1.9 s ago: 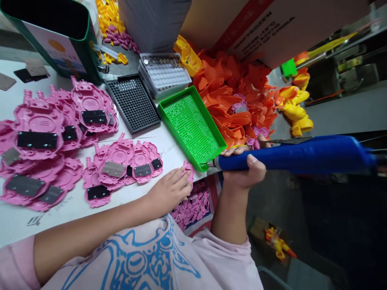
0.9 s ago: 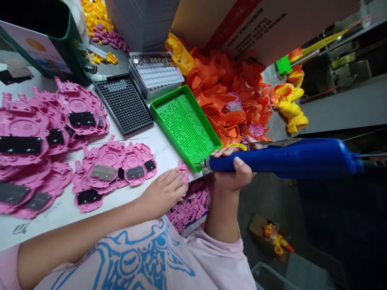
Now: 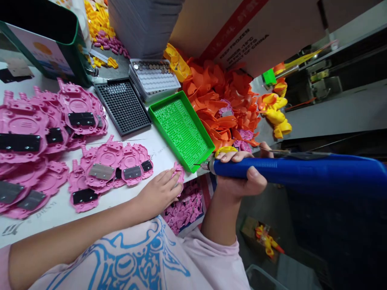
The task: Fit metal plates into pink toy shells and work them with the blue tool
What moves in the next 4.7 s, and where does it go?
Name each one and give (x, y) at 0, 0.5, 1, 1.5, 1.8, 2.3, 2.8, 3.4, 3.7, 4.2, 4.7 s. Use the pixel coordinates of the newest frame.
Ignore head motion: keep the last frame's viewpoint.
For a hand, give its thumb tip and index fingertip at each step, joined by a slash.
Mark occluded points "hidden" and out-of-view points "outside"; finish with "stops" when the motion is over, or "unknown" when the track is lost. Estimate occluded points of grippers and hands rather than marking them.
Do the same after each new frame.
blue electric screwdriver: (296, 172) (263, 163) (269, 164) (299, 178) (272, 172) (264, 172) (256, 178) (321, 198) (273, 162) (263, 151) (258, 146)
pink shell with gray plate: (131, 165) (131, 165) (131, 165) (131, 165) (131, 165) (131, 165) (131, 165) (131, 165) (128, 158) (155, 170) (168, 171)
left hand: (178, 197)/(180, 185) (176, 194)/(180, 185) (176, 194)/(180, 185) (177, 195)/(181, 185) (177, 195)/(181, 185) (177, 195)/(181, 185) (178, 191)/(182, 186) (169, 200)/(176, 192) (136, 180)/(147, 169) (160, 192)/(167, 189) (173, 194)/(178, 189)
right hand: (247, 166)/(244, 159) (229, 161)/(235, 149) (232, 162)/(234, 152) (255, 177)/(246, 163) (230, 171)/(221, 164) (219, 173)/(212, 165) (203, 175)/(201, 167) (261, 184)/(263, 173) (241, 158)/(248, 147) (234, 146)/(231, 146) (231, 145)/(232, 136)

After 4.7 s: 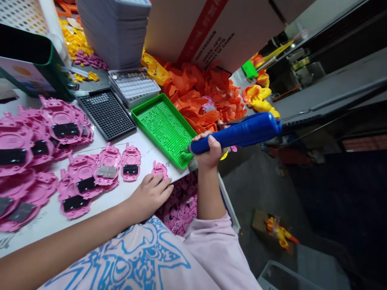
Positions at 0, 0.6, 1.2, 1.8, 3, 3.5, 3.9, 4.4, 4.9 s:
blue electric screwdriver: (235, 135) (248, 139) (236, 135) (250, 146) (255, 149) (232, 136) (231, 137) (234, 141) (232, 140)
right hand: (210, 137)/(212, 129) (220, 141)/(221, 130) (210, 140)/(211, 132) (220, 151)/(212, 147) (217, 152)/(211, 146) (205, 141)/(207, 129) (207, 142)/(208, 131) (206, 145)/(210, 132) (204, 143)/(204, 136)

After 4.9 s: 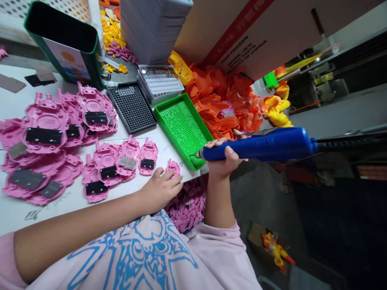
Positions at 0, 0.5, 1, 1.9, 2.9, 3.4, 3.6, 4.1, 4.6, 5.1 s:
blue electric screwdriver: (259, 147) (264, 148) (256, 143) (259, 157) (245, 162) (292, 160) (267, 150) (264, 147) (279, 150) (263, 155)
pink shell with black plate: (148, 157) (148, 157) (148, 157) (148, 157) (148, 157) (148, 157) (149, 154) (166, 166) (167, 166) (168, 168)
left hand: (175, 191)/(180, 186) (174, 191)/(180, 185) (175, 191)/(180, 186) (177, 191)/(180, 186) (179, 190)/(180, 187) (174, 193)/(180, 185) (162, 181)/(166, 171) (170, 189)/(175, 184) (166, 189)/(173, 178) (170, 188)/(175, 181)
right hand: (227, 147)/(227, 139) (232, 148)/(236, 135) (226, 146)/(223, 142) (226, 161)/(216, 155) (196, 169)/(196, 159) (249, 156)/(252, 146) (238, 149)/(241, 143) (239, 145)/(233, 145) (248, 147)/(244, 143) (230, 157)/(226, 146)

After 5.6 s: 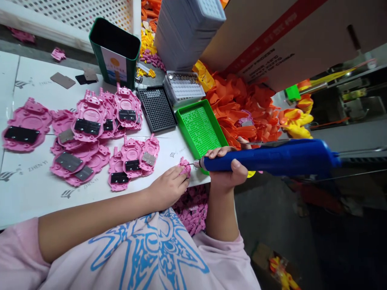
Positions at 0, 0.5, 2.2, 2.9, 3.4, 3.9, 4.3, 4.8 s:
blue electric screwdriver: (269, 160) (267, 159) hidden (274, 157) (265, 158) (320, 176) (288, 154) (286, 154)
pink shell with black plate: (184, 168) (184, 168) (184, 168) (185, 167) (185, 168) (191, 200) hidden hidden
pink shell with silver plate: (149, 154) (149, 154) (149, 154) (149, 154) (149, 154) (149, 154) (151, 148) (182, 168)
left hand: (184, 188)/(189, 181) (183, 186)/(189, 181) (182, 189)/(189, 182) (183, 188)/(190, 181) (185, 188)/(190, 182) (182, 207)/(190, 200) (143, 166)/(154, 161) (179, 186)/(182, 182)
right hand: (233, 160)/(233, 152) (226, 162)/(224, 156) unknown

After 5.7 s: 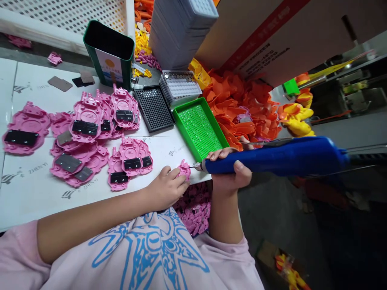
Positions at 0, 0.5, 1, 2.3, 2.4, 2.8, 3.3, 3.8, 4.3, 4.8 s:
blue electric screwdriver: (275, 160) (265, 163) (304, 151) (308, 163) (299, 163) (271, 160) (271, 158) (269, 165) (264, 161) (326, 160)
left hand: (182, 191)/(187, 184) (183, 191)/(187, 183) (184, 193)/(184, 185) (183, 193)/(182, 187) (182, 192)/(183, 187) (182, 192)/(184, 187) (183, 192)/(185, 187) (183, 190)/(183, 188) (182, 190)/(184, 186) (139, 173)/(141, 157)
right hand: (237, 161)/(238, 148) (216, 167)/(223, 151) (269, 149)/(265, 146) (272, 161)/(265, 150) (259, 163)/(254, 151) (233, 161)/(238, 145) (234, 160)/(235, 147) (224, 165)/(225, 155) (219, 165)/(218, 159) (278, 154)/(283, 150)

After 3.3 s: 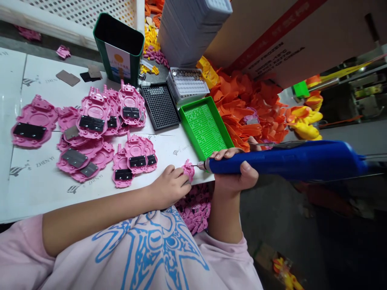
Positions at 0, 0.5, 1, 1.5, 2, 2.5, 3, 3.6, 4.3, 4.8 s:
blue electric screwdriver: (283, 162) (281, 169) (275, 165) (341, 167) (306, 150) (302, 146) (338, 156) (301, 146) (341, 167) (289, 163)
pink shell with black plate: (151, 156) (151, 156) (151, 156) (151, 156) (167, 163) (188, 170) stops
left hand: (186, 191)/(188, 186) (186, 189)/(186, 187) (185, 190)/(188, 185) (143, 170)/(146, 154) (161, 179)/(167, 172) (184, 188)/(190, 180) stops
right hand: (243, 162)/(244, 148) (232, 167)/(233, 156) (227, 166)/(225, 160) (288, 158)/(294, 154) (271, 144)/(268, 148) (270, 140)/(267, 145) (287, 150)/(286, 147) (267, 142)/(266, 146) (289, 161)/(285, 150) (247, 160)/(247, 147)

